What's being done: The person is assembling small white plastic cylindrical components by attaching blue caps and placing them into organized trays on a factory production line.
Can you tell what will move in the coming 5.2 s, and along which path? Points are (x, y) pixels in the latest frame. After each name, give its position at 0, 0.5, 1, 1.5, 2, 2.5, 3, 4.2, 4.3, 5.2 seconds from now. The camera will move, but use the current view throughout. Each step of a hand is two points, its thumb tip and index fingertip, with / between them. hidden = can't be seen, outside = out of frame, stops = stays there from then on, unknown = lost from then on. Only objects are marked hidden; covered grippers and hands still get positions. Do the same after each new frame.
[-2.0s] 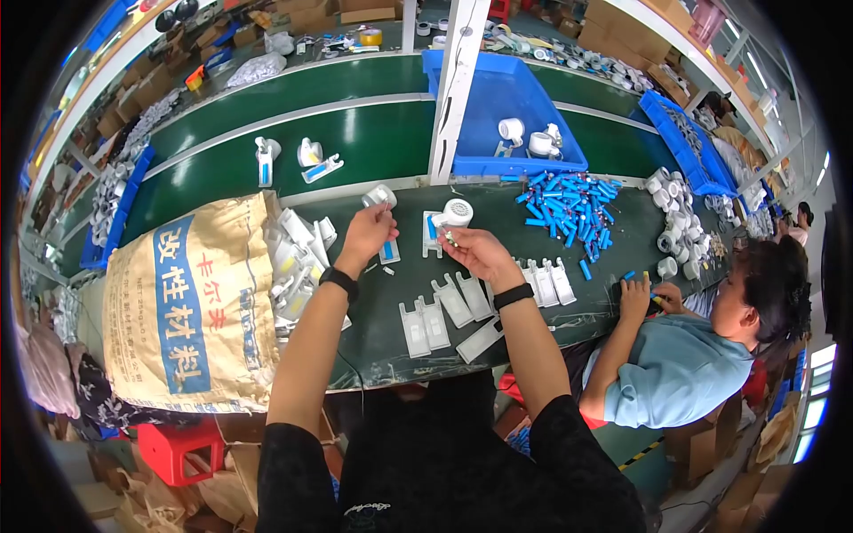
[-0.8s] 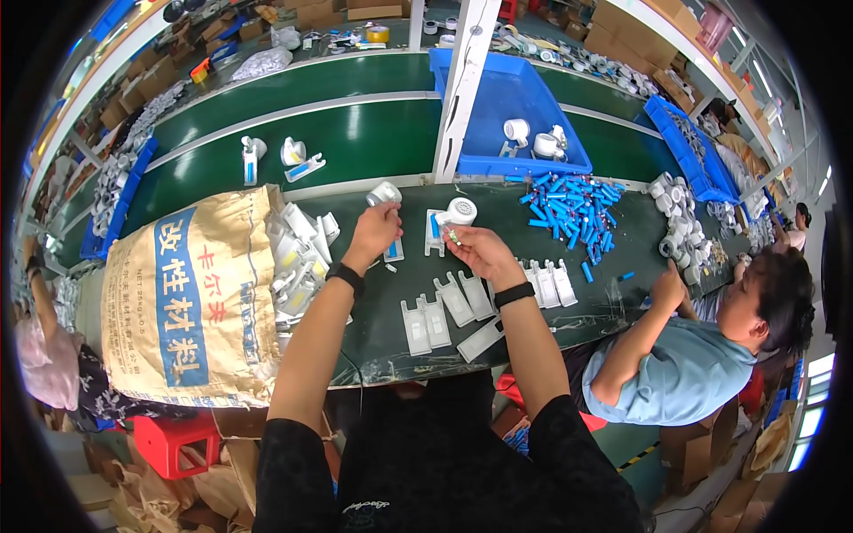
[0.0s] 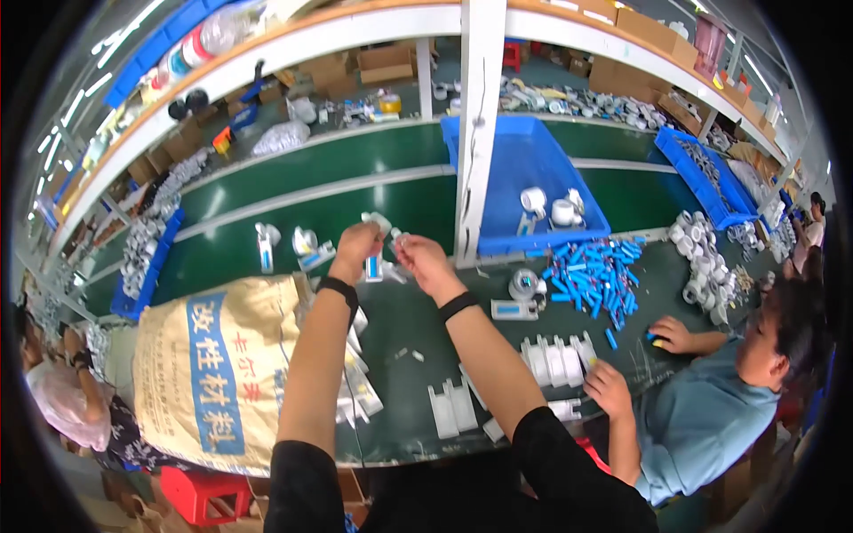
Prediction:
white lamp assembly with blue battery: (375, 247) (339, 224) (324, 227) stops
white lamp assembly with blue battery: (396, 253) (357, 222) stops
white lamp assembly with blue battery: (521, 296) (521, 296) (517, 299) (471, 307) (418, 317) (412, 319) (416, 310) (376, 232) (385, 221) (357, 241)
left hand: (376, 227)/(381, 233) (377, 230)/(371, 236) (510, 298)/(512, 258) (446, 288)/(448, 263) (414, 302)/(409, 274) (335, 318)/(333, 305) (398, 420)/(394, 403) (396, 422)/(393, 409) (399, 422)/(397, 409) (376, 438)/(383, 424)
right hand: (402, 241)/(396, 237) (465, 275)/(458, 267) (527, 296)/(531, 286) (464, 298)/(470, 291) (435, 301)/(445, 293) (439, 300)/(447, 295) (444, 296)/(452, 290) (395, 211)/(399, 206) (407, 204)/(409, 193) (352, 369)/(343, 361)

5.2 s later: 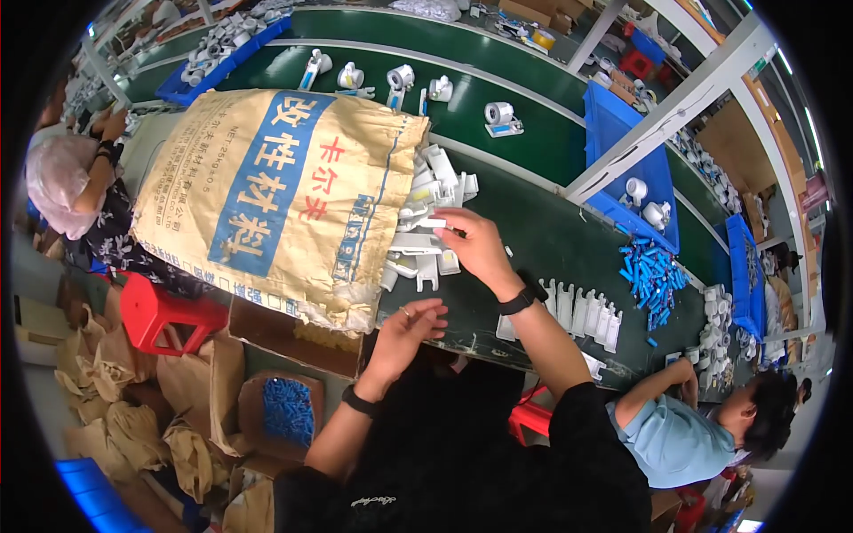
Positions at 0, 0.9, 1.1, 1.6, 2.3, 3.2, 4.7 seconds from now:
white plastic housing with adhesive strip: (426, 269) (446, 255) (471, 264) stops
white plastic housing with adhesive strip: hidden hidden hidden hidden hidden (484, 291) (528, 312)
white plastic housing: (508, 313) (508, 313) (508, 313) (514, 310) hidden (578, 314) (578, 314)
white plastic housing: (526, 315) (526, 315) (526, 315) (532, 316) hidden (591, 312) (591, 312)
white plastic housing: (545, 304) (545, 304) (545, 304) (545, 304) (598, 305) (608, 306) (608, 306)
white plastic housing: (557, 305) (557, 305) (557, 305) (557, 305) (606, 309) (620, 309) (620, 309)
white plastic housing: hidden (575, 310) (575, 310) (575, 310) (620, 317) (629, 317) (629, 317)
white plastic housing: (589, 310) (589, 310) (589, 310) (589, 311) (627, 320) (637, 320) (637, 320)
white plastic housing: (600, 319) (600, 319) (600, 319) (602, 318) (635, 327) (645, 326) (645, 326)
white plastic housing: (612, 330) (612, 330) (612, 330) (613, 326) (644, 338) stops
white plastic housing: (546, 348) (546, 348) (546, 348) (546, 348) (589, 340) (598, 340) (598, 340)
white plastic housing: (592, 366) (592, 366) (592, 366) (581, 352) hidden (628, 352) (628, 352)
left hand: (432, 314)/(440, 303) (445, 264)/(432, 246) (471, 305)/(458, 261) (527, 366)/(549, 305) (572, 360)/(595, 301) (469, 294)/(464, 267) (518, 309)/(518, 292)
right hand: (441, 233)/(435, 221) (565, 364)/(604, 341) unknown

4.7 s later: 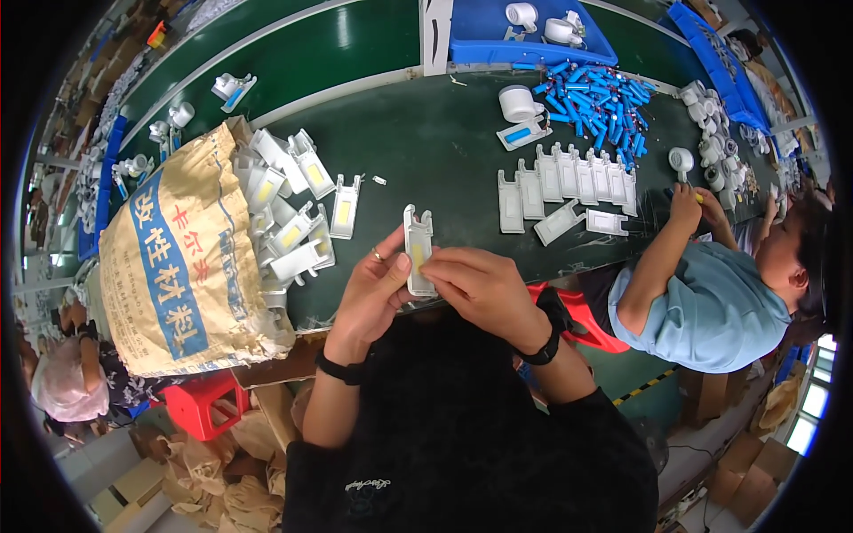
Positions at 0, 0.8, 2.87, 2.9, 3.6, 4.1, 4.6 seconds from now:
white plastic housing with adhesive strip: (344, 209) (354, 197) (405, 267) (406, 267) (465, 183) stops
white plastic housing with adhesive strip: (418, 251) (489, 190) stops
left hand: (405, 253)/(411, 223) (384, 218)/(368, 207) (392, 271)/(404, 235) (392, 270)/(404, 235) (445, 218)/(434, 200) (375, 256)/(368, 239) (424, 305)/(431, 272)
right hand: (435, 280)/(427, 269) (534, 265)/(541, 255) (420, 296)/(412, 290) (420, 296)/(413, 290) (562, 229)/(554, 248) (334, 37)/(322, 57) (271, 417)/(304, 405)

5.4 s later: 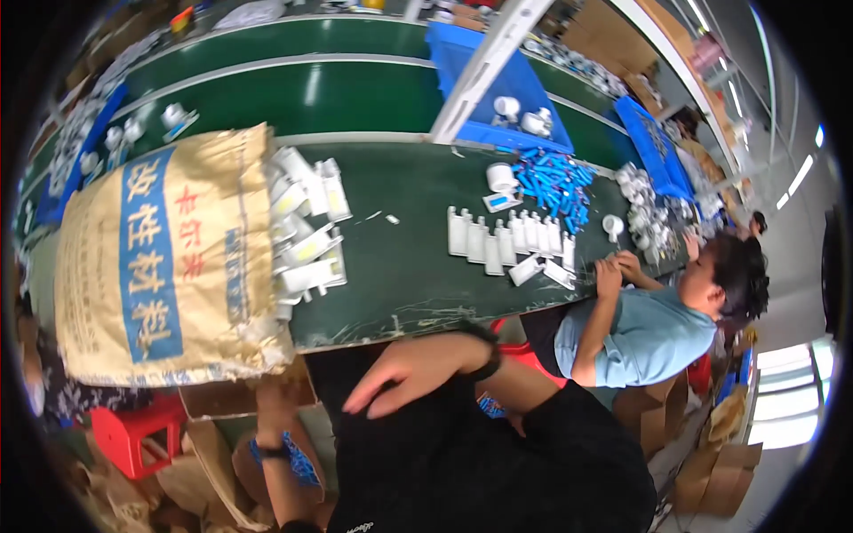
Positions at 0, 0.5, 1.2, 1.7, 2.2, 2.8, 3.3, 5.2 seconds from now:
white lamp assembly with blue battery: (503, 188) (503, 188) (421, 162) (357, 188) (364, 189) (355, 188) (355, 191) (310, 108)
left hand: (294, 389)/(281, 370) (493, 249)/(485, 226) (419, 159)/(397, 134) (355, 166)/(351, 188) (373, 174)/(375, 180) (368, 180)/(359, 171) (362, 180)/(356, 169) (309, 93)/(309, 94)
right hand: (381, 414)/(359, 408) (551, 207)/(556, 202) (433, 178)/(436, 174) (371, 181)/(378, 167) (390, 191)/(401, 169) (530, 197)/(529, 191) (523, 181)/(525, 175) (529, 298)/(529, 283)

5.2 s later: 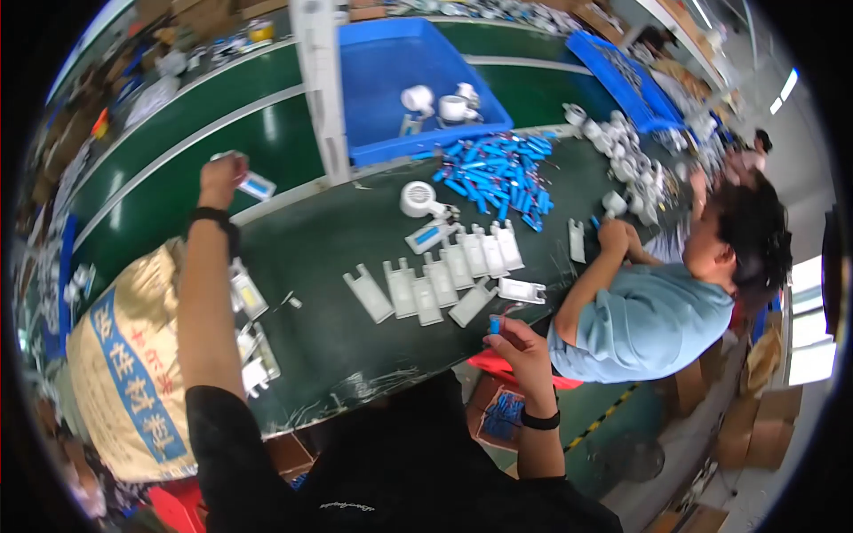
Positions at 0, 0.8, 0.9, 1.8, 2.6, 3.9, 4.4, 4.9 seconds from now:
white lamp assembly with blue battery: (243, 176) (181, 221) stops
blue cylindrical battery: (494, 325) (436, 307) (417, 307) (364, 300) stops
blue cylindrical battery: hidden hidden hidden hidden (498, 164) (395, 311) (439, 290) (415, 287)
left hand: (235, 164)/(235, 165) (389, 323)/(344, 270) (391, 314)/(346, 253) (390, 314)/(345, 245) (392, 304)/(360, 249) (387, 322)/(385, 295) (402, 322)/(393, 261) (413, 307)/(396, 240)
right hand: (492, 339)/(492, 319) (443, 316)/(446, 302) (423, 313)/(427, 299) (438, 257)/(437, 249) (494, 162)/(494, 158) (411, 312)/(407, 289) (447, 300)/(449, 284) (420, 299)/(423, 285)

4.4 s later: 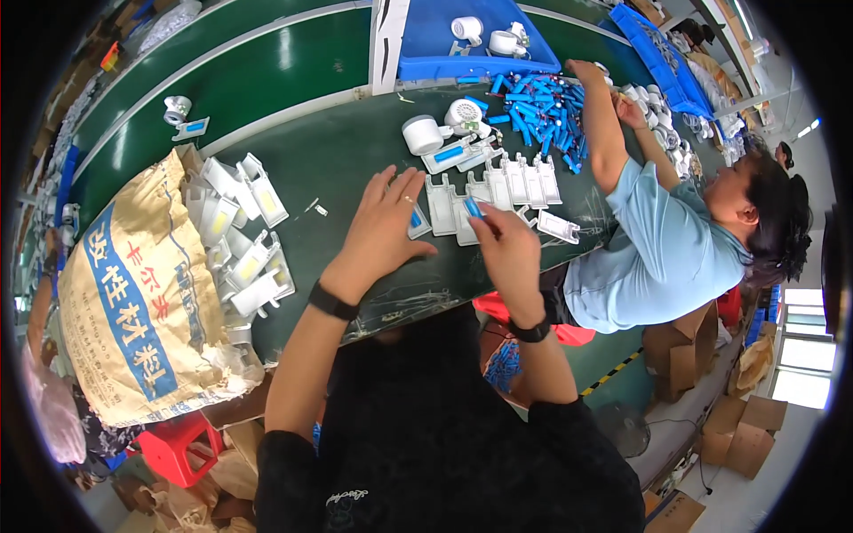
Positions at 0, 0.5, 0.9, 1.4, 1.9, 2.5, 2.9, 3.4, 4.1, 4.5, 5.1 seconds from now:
white plastic housing with adhesive strip: (441, 207) (441, 207) (441, 207) (439, 214) (431, 231) stops
blue cylindrical battery: (473, 208) (443, 205) (439, 209) (442, 221) (431, 243) stops
blue cylindrical battery: hidden hidden hidden hidden (481, 102) (529, 112) (496, 182) (495, 211) (465, 213) (467, 218) (469, 221)
left hand: (426, 244)/(422, 175) (436, 230)/(426, 154) (436, 230)/(424, 153) (434, 244)/(425, 160) (433, 150)/(427, 118) (473, 150)/(466, 125) (483, 190)/(489, 177) (473, 244)/(484, 220) (460, 245)/(453, 170) (464, 245)/(456, 165) (431, 236)/(420, 182)
right hand: (477, 222)/(481, 205) (445, 220)/(449, 206) (444, 221)/(448, 211) (454, 224)/(454, 219) (483, 107)/(480, 98) (521, 118)/(518, 104) (495, 201)/(490, 188) (498, 218)/(492, 195) (462, 220)/(469, 217) (479, 219)/(480, 213) (484, 105)/(486, 101)

